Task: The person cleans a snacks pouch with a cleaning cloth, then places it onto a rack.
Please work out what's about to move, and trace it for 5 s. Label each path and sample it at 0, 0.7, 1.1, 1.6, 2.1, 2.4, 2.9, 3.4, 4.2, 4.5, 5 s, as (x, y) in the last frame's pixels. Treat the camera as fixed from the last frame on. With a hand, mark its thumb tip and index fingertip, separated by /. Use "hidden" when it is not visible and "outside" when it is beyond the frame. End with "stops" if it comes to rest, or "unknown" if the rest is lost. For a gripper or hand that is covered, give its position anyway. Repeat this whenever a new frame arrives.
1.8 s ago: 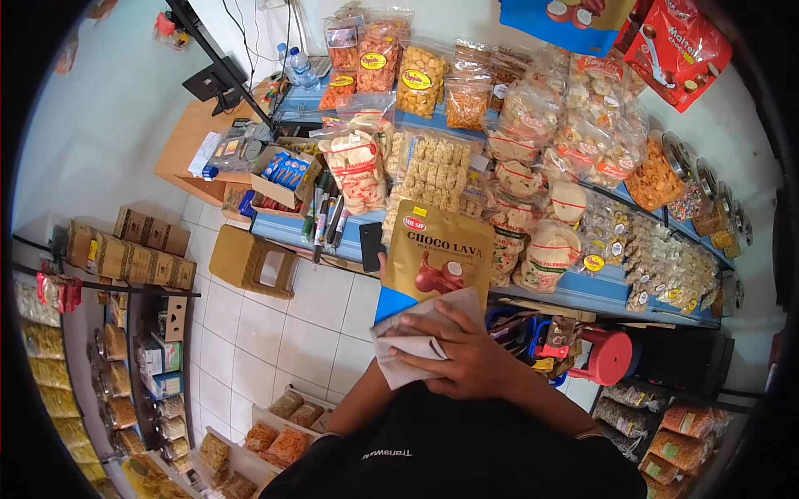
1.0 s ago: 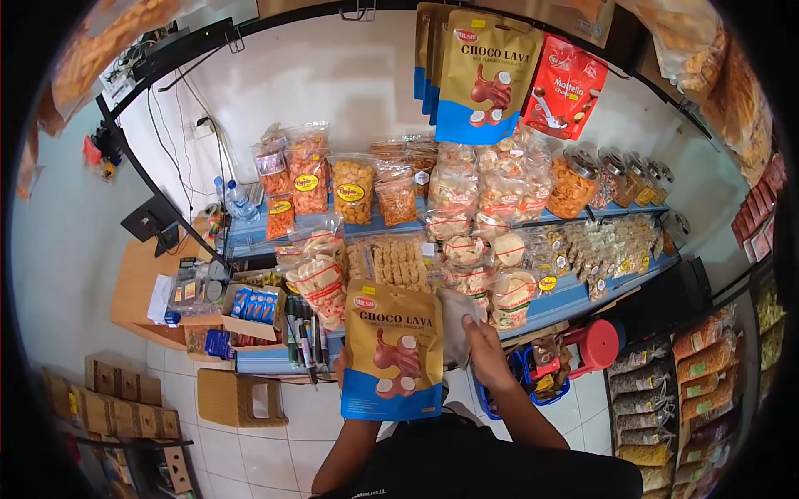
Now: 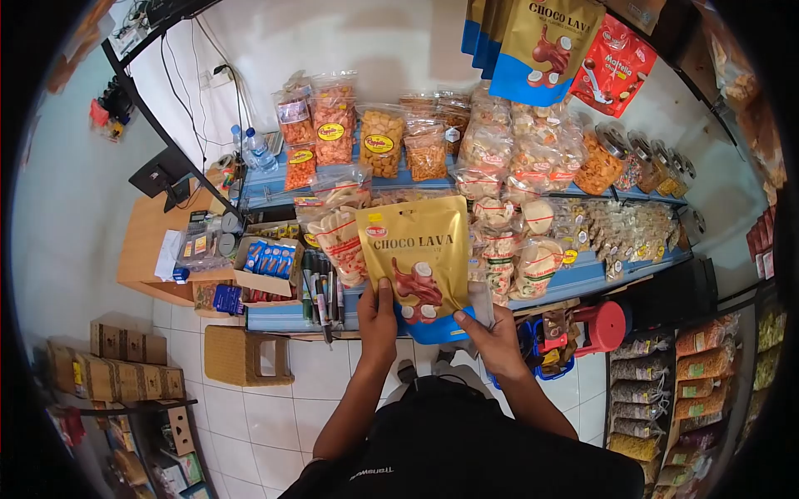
gold and blue Choco Lava pouch: (418, 268) (402, 290) (390, 265) (429, 233) (588, 101) (582, 63) (566, 62) (553, 58) stops
grey cleaning cloth: (479, 303) (440, 287) (413, 326) (510, 298) (616, 202) (611, 154) (594, 148) (585, 137) (549, 214) (554, 269) (614, 312)
left hand: (383, 281)/(392, 273) (395, 304)/(417, 287) (409, 296)/(420, 277) (431, 256)/(418, 214) (554, 124)/(538, 77) (558, 67)/(543, 26) (553, 69)/(535, 33) (534, 77)/(528, 53) (503, 183)/(494, 157) (535, 291)/(529, 249) (600, 296)/(599, 286)
right hand: (457, 317)/(457, 317) (447, 320)/(433, 295) (417, 351)/(393, 334) (496, 322)/(504, 288) (614, 178)/(602, 182) (611, 127)/(601, 129) (593, 119)/(582, 119) (584, 117)/(571, 116) (563, 201)/(553, 193) (564, 284)/(558, 274) (626, 324)/(632, 315)

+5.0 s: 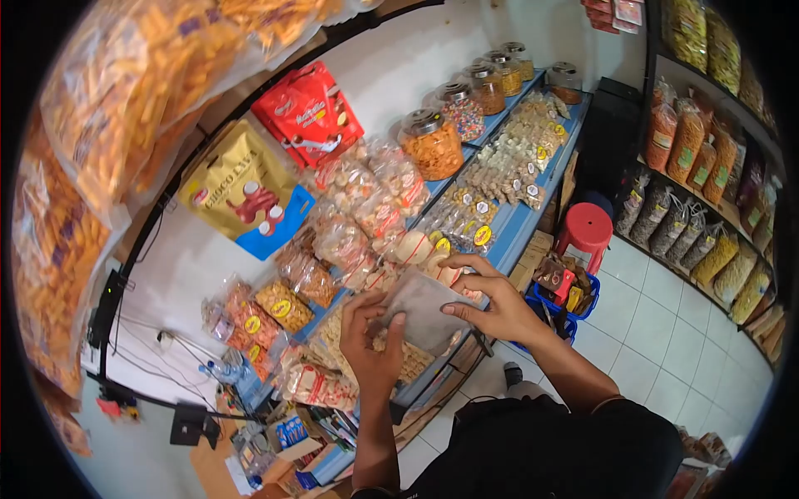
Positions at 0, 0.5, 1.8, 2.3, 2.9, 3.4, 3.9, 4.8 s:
grey cleaning cloth: (424, 312) (402, 341) (332, 384) (336, 372) (439, 326) (554, 301) (584, 301) (589, 303)
left hand: (399, 314)/(385, 312) (357, 327)/(354, 323) (304, 387)/(298, 380) (314, 373)/(296, 364) (447, 337)/(437, 318) (546, 298)/(536, 290) (569, 335)/(559, 342) (557, 339)/(551, 341)
right hand: (448, 307)/(452, 292) (437, 331)/(430, 304) (359, 369)/(346, 361) (374, 370)/(331, 362) (471, 339)/(434, 309) (561, 293)/(550, 301) (583, 300)/(582, 307) (589, 303)/(588, 309)

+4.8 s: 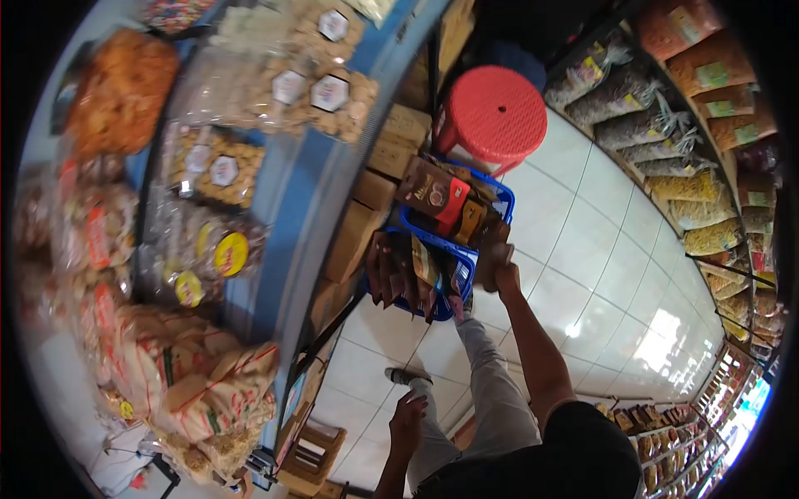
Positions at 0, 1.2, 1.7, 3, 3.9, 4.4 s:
grey cleaning cloth: (493, 256) outside outside outside outside outside
left hand: (417, 406)/(413, 393) outside outside outside outside outside
right hand: (494, 259)/(492, 263) outside outside outside outside outside

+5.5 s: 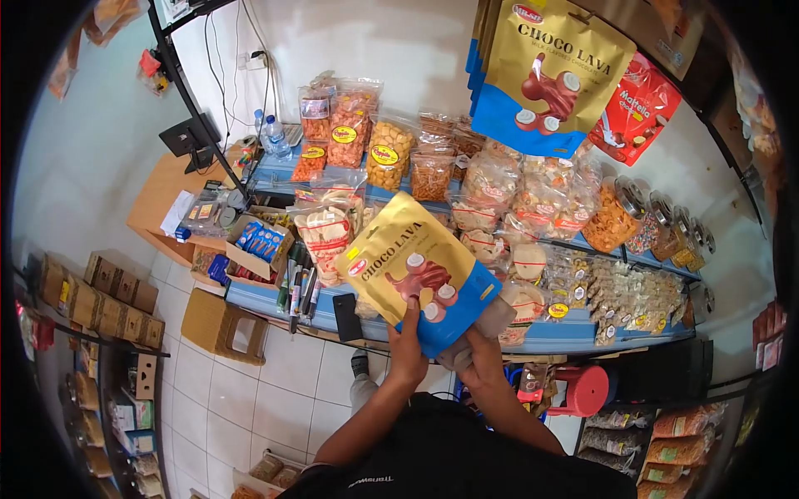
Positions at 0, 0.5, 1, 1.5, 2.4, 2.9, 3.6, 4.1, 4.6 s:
gold and blue Choco Lava pouch: (418, 274) (431, 296) (385, 317) (328, 275) (304, 259) (299, 215) (341, 29) (371, 32) (418, 31)
grey cleaning cloth: (481, 331) (513, 279) (398, 310) (339, 252) (320, 259) (365, 272) (416, 73) (431, 64) (404, 95)
left hand: (412, 301)/(410, 290) (379, 307)/(424, 294) (372, 323)/(404, 296) (312, 259)/(343, 258) (261, 240)/(294, 228) (253, 199)/(296, 181) (279, 2)/outside outside outside
right hand: (465, 318)/(464, 302) (507, 291)/(501, 270) (397, 340)/(390, 298) (333, 280)/(335, 251) (323, 283)/(312, 252) (381, 259)/(376, 248) (437, 59)/(419, 81) (447, 47)/(427, 71) (414, 88)/(428, 74)

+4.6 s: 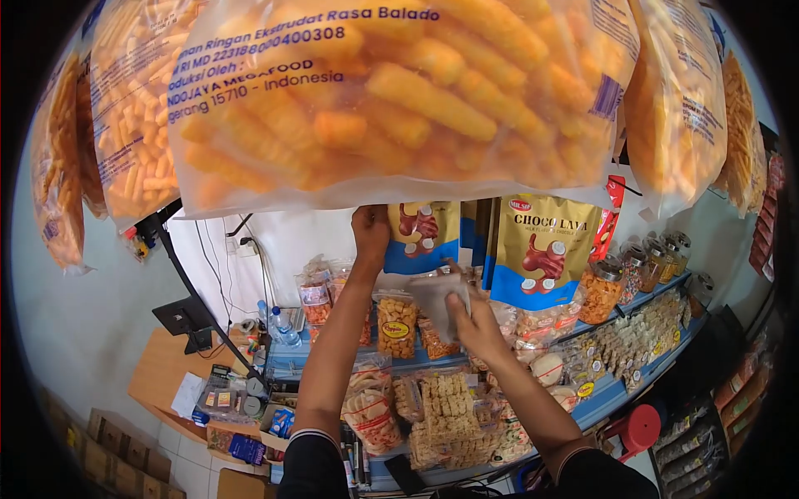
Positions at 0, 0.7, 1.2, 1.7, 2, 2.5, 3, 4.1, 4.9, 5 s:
gold and blue Choco Lava pouch: (421, 227) (423, 226) (427, 209) hidden hidden hidden hidden hidden (431, 232) (431, 232)
gold and blue Choco Lava pouch: hidden hidden hidden hidden hidden (553, 487) (553, 487) (621, 459) (452, 491) (459, 490)
grey cleaning cloth: (439, 301) (467, 388) (464, 461) (549, 491) outside (574, 497) (575, 491) (636, 478) (518, 484) (521, 485)
left hand: (382, 200)/(390, 199) (380, 196)/(384, 191) (374, 222)/(376, 209) (511, 437)/(514, 443) (548, 495)/(550, 496) outside outside (568, 490)/(569, 466) outside/(438, 498) outside/(447, 496)
right hand: (450, 297)/(450, 274) (480, 378)/(475, 399) (484, 439)/(467, 445) (563, 479)/(554, 478) (583, 492)/(584, 493) (581, 487)/(579, 490) (586, 483)/(586, 489) (630, 477)/(636, 468) (532, 466)/(514, 464) (532, 468)/(516, 466)

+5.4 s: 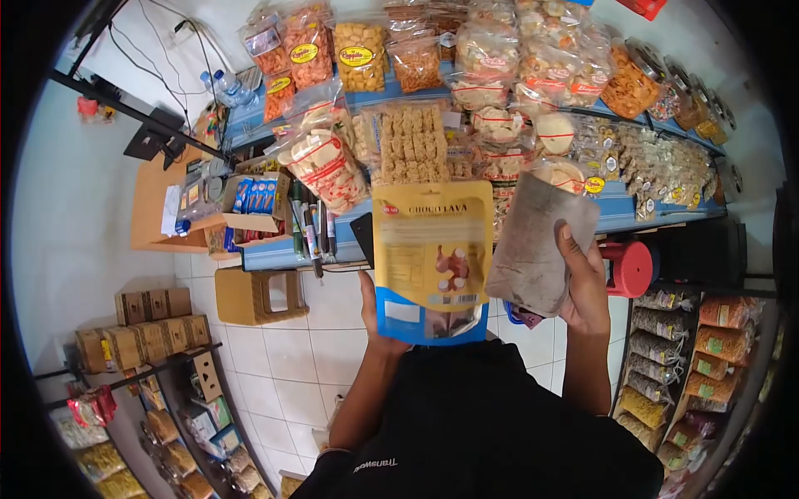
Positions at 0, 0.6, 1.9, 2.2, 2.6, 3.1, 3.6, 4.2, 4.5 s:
gold and blue Choco Lava pouch: (432, 263) (416, 244) (427, 268) (409, 261) (405, 256) (401, 251) (398, 245) (417, 258) (406, 243)
grey cleaning cloth: (539, 245) (420, 285) (420, 219) (440, 215) (437, 251) (450, 239) (459, 266) (401, 195) (378, 263)
left hand: (364, 274)/(410, 250) (394, 258)/(424, 237) (382, 245)/(409, 218) (371, 253)/(401, 227) unknown
right hand: (567, 225)/(557, 206) (435, 326)/(397, 300) (422, 272)/(391, 238) (449, 258)/(415, 229) (446, 294)/(415, 267) (470, 271)/(439, 244) (455, 301)/(428, 270) (407, 222)/(386, 188) (381, 301)/(349, 274)

